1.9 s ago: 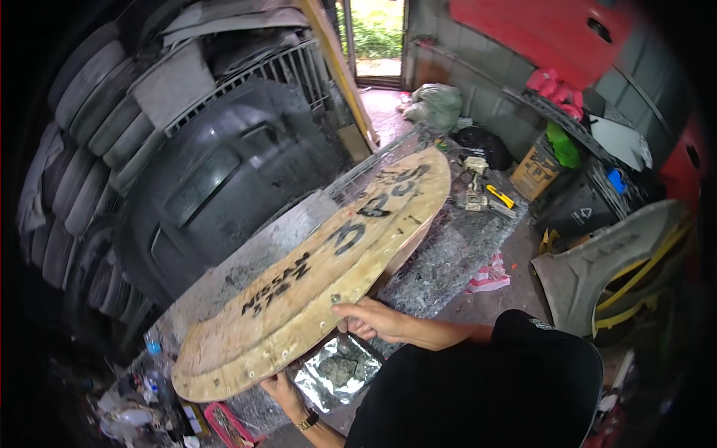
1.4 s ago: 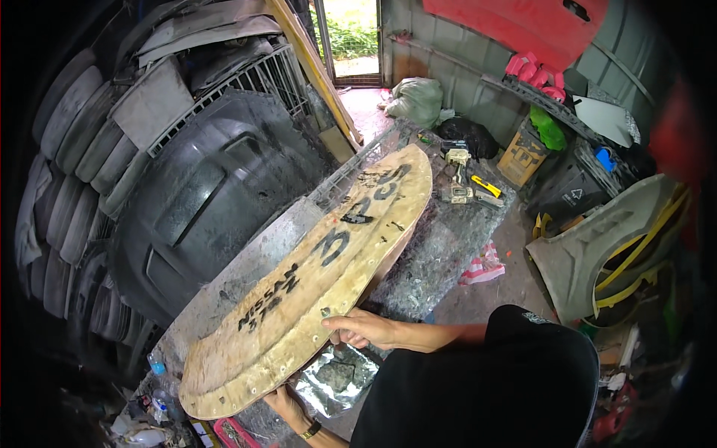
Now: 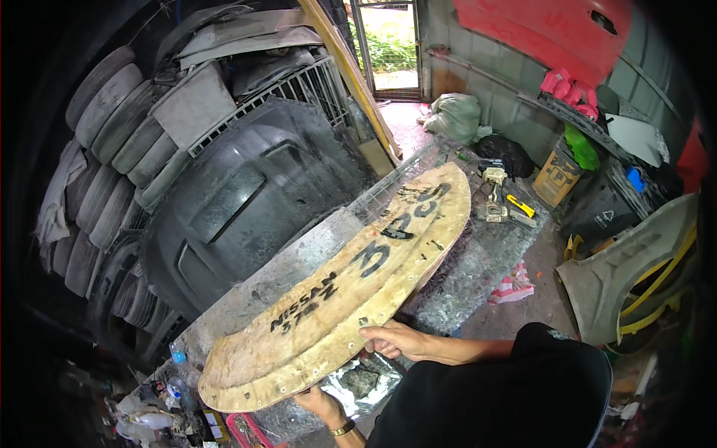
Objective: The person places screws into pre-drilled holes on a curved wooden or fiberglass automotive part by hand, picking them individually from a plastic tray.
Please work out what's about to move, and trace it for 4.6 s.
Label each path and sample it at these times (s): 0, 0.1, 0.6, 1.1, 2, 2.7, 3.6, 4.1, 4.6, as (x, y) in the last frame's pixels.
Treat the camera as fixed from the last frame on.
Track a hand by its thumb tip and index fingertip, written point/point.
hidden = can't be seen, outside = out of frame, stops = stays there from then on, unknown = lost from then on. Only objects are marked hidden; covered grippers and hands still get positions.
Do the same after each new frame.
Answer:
curved tan fiberglass mold marked NISSAN 370Z: (330, 300) (330, 299) (327, 299) (323, 304) (307, 328) (303, 330) (304, 330) (302, 333) (296, 333)
left hand: (312, 375)/(294, 369) (312, 374)/(297, 370) (310, 375)/(295, 370) (312, 375)/(301, 366) (326, 372)/(317, 364) (324, 370)/(321, 365) (327, 370)/(317, 363) (325, 377)/(323, 367) (323, 365)/(322, 358)

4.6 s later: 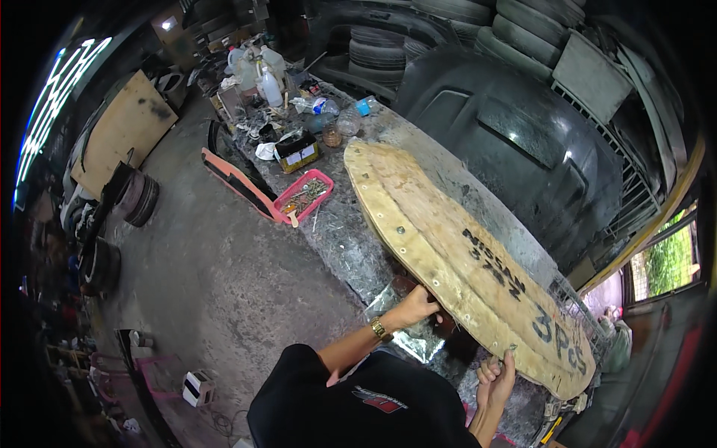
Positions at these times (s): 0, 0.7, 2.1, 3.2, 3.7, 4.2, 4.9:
curved tan fiberglass mold marked NISSAN 370Z: (476, 269) (476, 271) (478, 276) (479, 276) (476, 275) (474, 279) (490, 290)
left hand: (447, 302)/(452, 298) (446, 300)/(456, 298) (439, 306)/(443, 291) (445, 305)/(446, 296) (396, 295)/(404, 292) (379, 312)/(387, 311) (425, 288)/(430, 294)

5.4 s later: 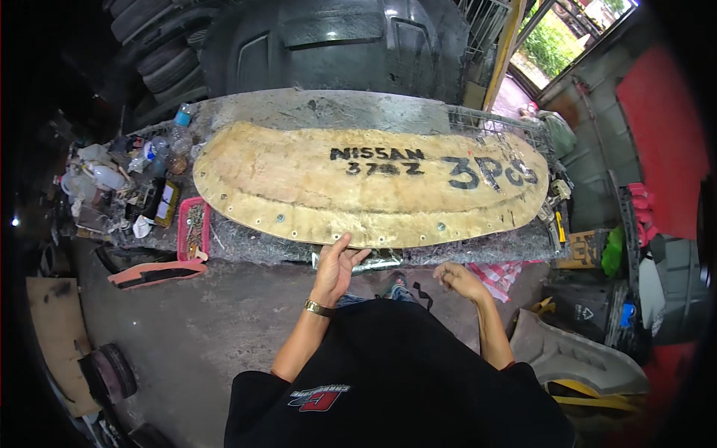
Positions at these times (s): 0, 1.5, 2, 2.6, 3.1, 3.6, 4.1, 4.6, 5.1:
curved tan fiberglass mold marked NISSAN 370Z: (372, 185) (333, 181) (329, 181) (325, 180) (327, 179) (326, 179) (325, 180) (337, 180) (339, 180)
left hand: (346, 235)/(351, 236) (354, 239)/(359, 233) (353, 239)/(357, 231) (354, 239)/(360, 232) (354, 237)/(361, 233) (356, 239)/(361, 231) (357, 241)/(364, 230) (363, 244)/(367, 231) (368, 240)/(371, 230)
right hand: (439, 276)/(436, 277) (396, 217)/(384, 216) (384, 221)/(387, 218) (374, 226)/(375, 224) (370, 229)/(374, 225) (388, 211)/(387, 212) (381, 219)/(381, 214) (374, 232)/(369, 224) (373, 227)/(371, 220)

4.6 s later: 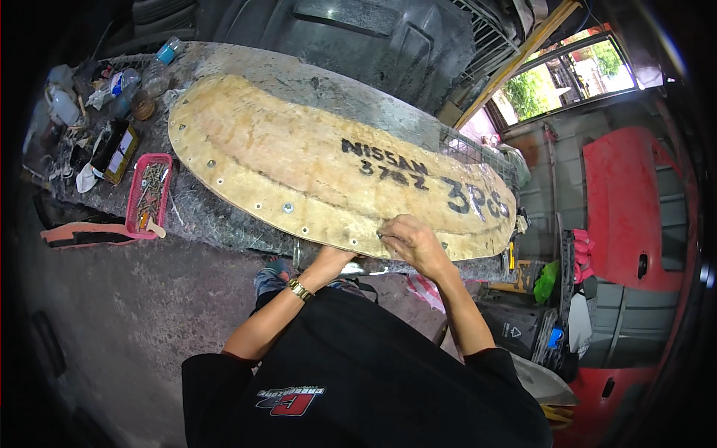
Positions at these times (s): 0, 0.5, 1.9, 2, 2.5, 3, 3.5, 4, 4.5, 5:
left hand: (363, 248)/(365, 235) (366, 244)/(367, 234) (365, 247)/(365, 234) (365, 247)/(365, 234) (361, 251)/(362, 239) (358, 255)/(362, 250) (360, 248)/(362, 239) (357, 250)/(362, 249) (348, 295)/(354, 277) (332, 280)/(332, 277)
right hand: (387, 241)/(385, 232) (388, 236)/(385, 228) (387, 241)/(387, 231) (387, 240)/(387, 230) (382, 240)/(383, 229) (382, 240)/(386, 232) (384, 239)/(385, 232) (382, 237)/(385, 232) (375, 297)/(370, 294) (360, 260)/(349, 258)

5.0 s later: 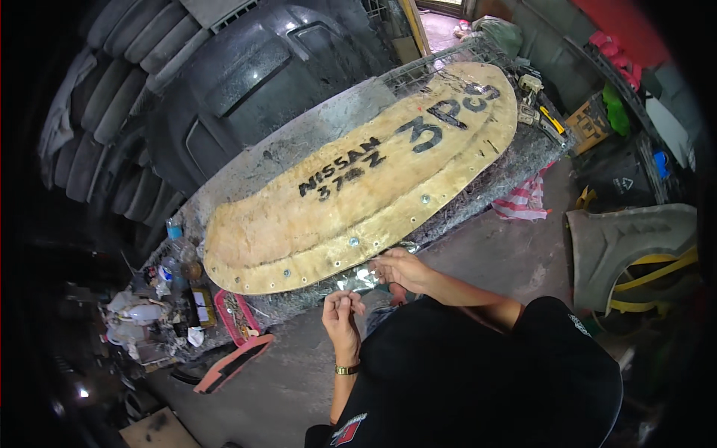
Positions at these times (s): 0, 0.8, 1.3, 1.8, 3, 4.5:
left hand: (350, 299)/(350, 296) (317, 319)/(322, 320) (289, 320)/(292, 322) (282, 310)/(286, 313) (293, 306)/(290, 310) (289, 302)/(293, 307)
right hand: (376, 262)/(368, 266) (361, 248)/(355, 242) (364, 240)/(357, 238) (362, 240)/(355, 233) (354, 237)/(343, 228) (353, 242)/(343, 238)

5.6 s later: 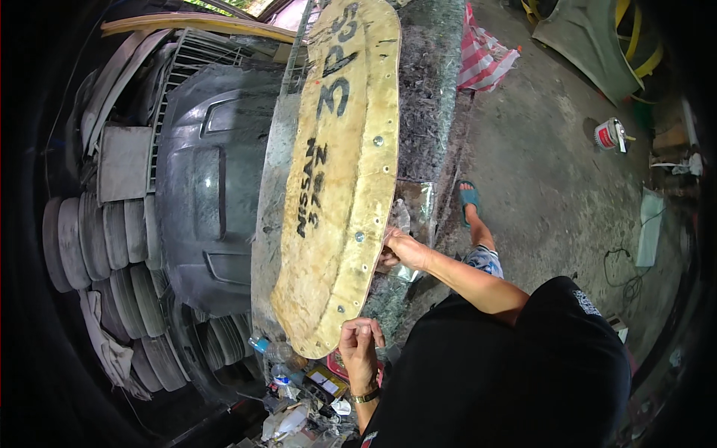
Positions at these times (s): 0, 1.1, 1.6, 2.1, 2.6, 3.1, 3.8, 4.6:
left hand: (365, 326)/(368, 323) (398, 284)/(374, 275) (436, 313)/(428, 306) (501, 298)/(499, 294) (488, 305)/(487, 300) (501, 301)/(500, 297) (473, 331)/(471, 327) (446, 360)/(446, 356)
right hand: (373, 236)/(360, 235) (408, 279)/(397, 275) (351, 225)/(348, 228) (361, 234)/(358, 234) (350, 223)/(345, 213) (363, 226)/(360, 220) (363, 225)/(362, 215) (369, 198)/(372, 185)

